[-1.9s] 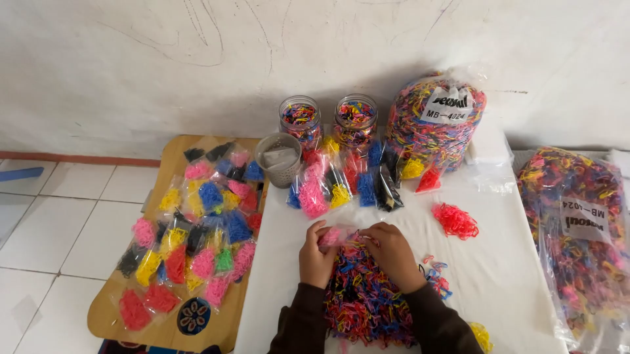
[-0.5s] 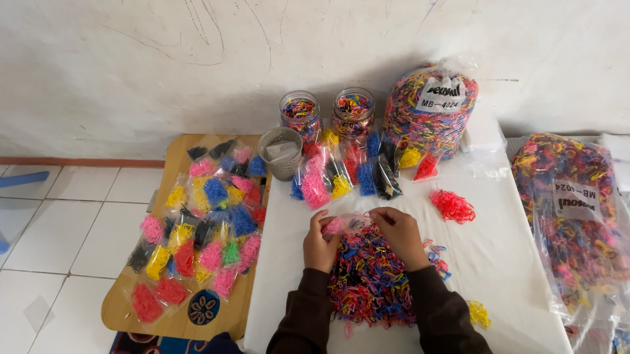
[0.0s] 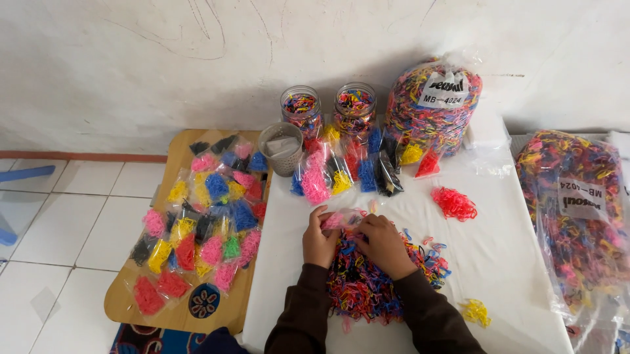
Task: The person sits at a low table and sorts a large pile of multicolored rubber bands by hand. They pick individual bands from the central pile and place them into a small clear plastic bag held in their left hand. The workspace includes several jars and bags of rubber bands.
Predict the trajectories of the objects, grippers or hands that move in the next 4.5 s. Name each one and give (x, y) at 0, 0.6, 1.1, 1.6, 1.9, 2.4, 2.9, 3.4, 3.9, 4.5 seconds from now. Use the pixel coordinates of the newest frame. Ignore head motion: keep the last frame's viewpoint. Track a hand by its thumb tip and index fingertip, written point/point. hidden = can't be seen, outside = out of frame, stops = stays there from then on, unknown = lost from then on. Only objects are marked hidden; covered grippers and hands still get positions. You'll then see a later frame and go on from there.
small clear plastic bag of pink rubber bands: (340, 220) (341, 220) (357, 238) (368, 243) (362, 242) (361, 245) (371, 246) (369, 249) (371, 249) (358, 242)
left hand: (338, 222)/(325, 207) (339, 226)/(329, 209) (353, 249)/(346, 225) (363, 254)/(356, 229) (360, 253)/(352, 230) (360, 258)/(349, 235) (369, 258)/(359, 235) (367, 262)/(357, 238) (370, 263)/(360, 240) (360, 255)/(346, 235)
right hand: (357, 240)/(358, 234) (380, 235)/(380, 230) (399, 240)/(397, 235) (402, 249)/(396, 238) (413, 244)/(410, 233) (392, 240)/(392, 235) (413, 235)/(406, 233) (411, 248)/(407, 241) (412, 257)/(411, 248) (403, 242)/(402, 238)

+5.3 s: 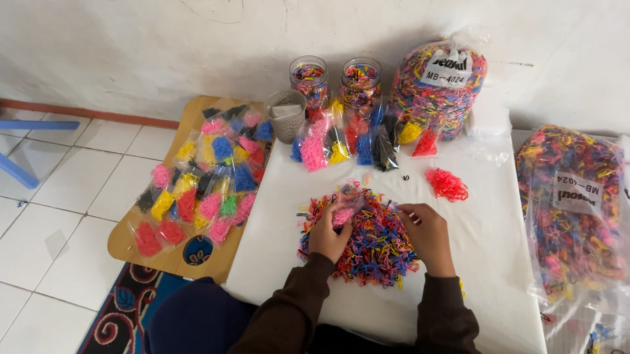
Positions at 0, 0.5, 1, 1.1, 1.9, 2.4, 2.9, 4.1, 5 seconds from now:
left hand: (350, 222)/(339, 204) (350, 222)/(342, 206) (353, 226)/(346, 209) (352, 226)/(345, 208) (350, 223)/(344, 206) (350, 224)/(344, 207) (349, 223)/(344, 207) (353, 229)/(349, 212) (355, 228)/(351, 211)
right hand: (400, 216)/(398, 209) (383, 209)/(384, 207) (377, 201)/(379, 199) (366, 202)/(366, 198) (375, 212)/(376, 207) (386, 209)/(384, 205) (389, 215)/(385, 198) (382, 202)/(375, 200) (373, 216)/(355, 196)

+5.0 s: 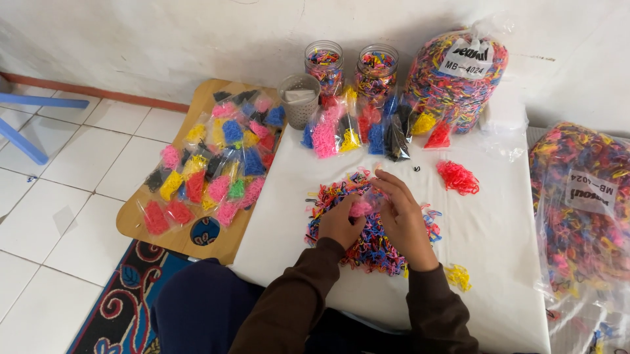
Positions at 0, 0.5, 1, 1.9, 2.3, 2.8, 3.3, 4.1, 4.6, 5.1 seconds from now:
right hand: (386, 202)/(369, 181) (400, 197)/(390, 177) (377, 217)/(375, 214) (379, 221)/(383, 216) (391, 207)/(389, 204) (378, 214)/(375, 211) (385, 210)/(382, 205) (385, 198)/(383, 190) (387, 203)/(386, 199) (424, 217)/(421, 212)

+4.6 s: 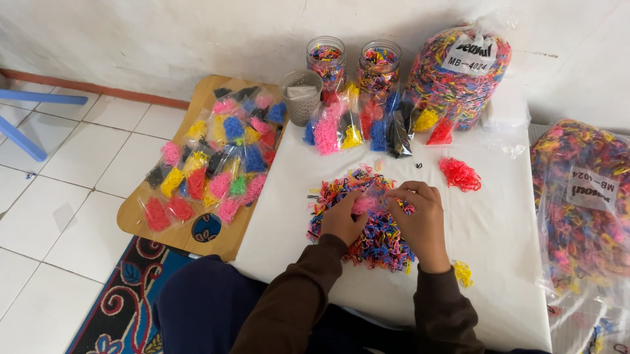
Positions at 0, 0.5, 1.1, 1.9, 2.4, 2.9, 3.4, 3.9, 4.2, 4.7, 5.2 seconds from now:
right hand: (390, 200)/(389, 196) (426, 214)/(423, 209) (403, 197)/(404, 194) (406, 194)/(405, 188) (405, 232)/(406, 227) (397, 206)/(401, 199) (409, 207)/(405, 200) (402, 216)/(401, 208) (402, 209)/(402, 204) (393, 201)/(387, 190) (408, 233)/(407, 226)

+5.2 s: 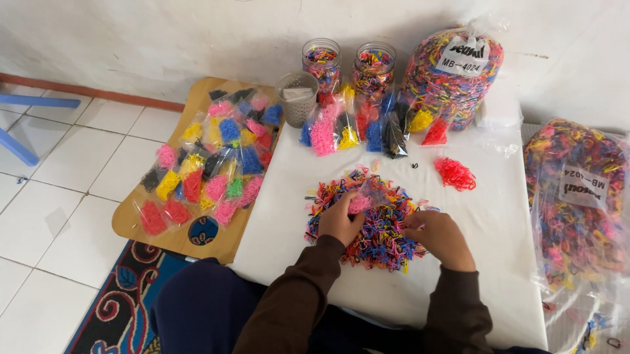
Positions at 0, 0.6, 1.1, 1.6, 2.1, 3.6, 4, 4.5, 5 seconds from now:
small clear plastic bag of pink rubber bands: (364, 199) (365, 199) (364, 199) (365, 199) (364, 198) (351, 194) stops
left hand: (361, 213)/(359, 196) (359, 213)/(357, 196) (359, 213)/(357, 196) (359, 213)/(358, 196) (359, 213)/(358, 197) (355, 201)/(345, 190) stops
right hand: (405, 232)/(404, 225) (396, 207)/(394, 201) (399, 207)/(402, 198) (385, 210)/(387, 207) (380, 219)/(381, 216) (375, 218)/(370, 210) (395, 205)/(396, 195) (399, 204)/(396, 193) (384, 221)/(383, 218)

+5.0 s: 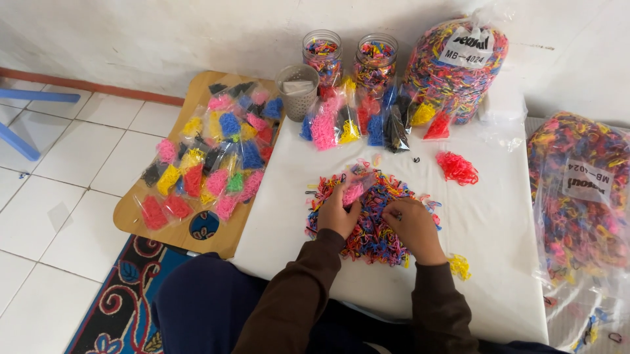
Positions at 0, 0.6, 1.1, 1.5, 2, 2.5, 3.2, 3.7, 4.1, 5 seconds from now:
small clear plastic bag of pink rubber bands: (355, 190) (362, 192) (365, 195) (365, 196) (363, 193) (366, 197) (369, 199) (363, 195) (362, 194) (369, 200)
left hand: (356, 200)/(350, 186) (360, 204)/(357, 188) (362, 208)/(357, 191) (362, 209)/(358, 191) (361, 206)/(358, 188) (363, 209)/(361, 193) (365, 211)/(363, 192) (362, 208)/(359, 189) (360, 206)/(358, 191) (366, 211)/(364, 193)
right hand: (384, 216)/(383, 213) (400, 192)/(397, 187) (403, 188)/(402, 181) (402, 191)/(402, 175) (400, 224)/(398, 221) (400, 200)/(403, 198) (390, 197)/(390, 192) (396, 223)/(394, 222) (386, 208)/(386, 205) (390, 194)/(390, 188)

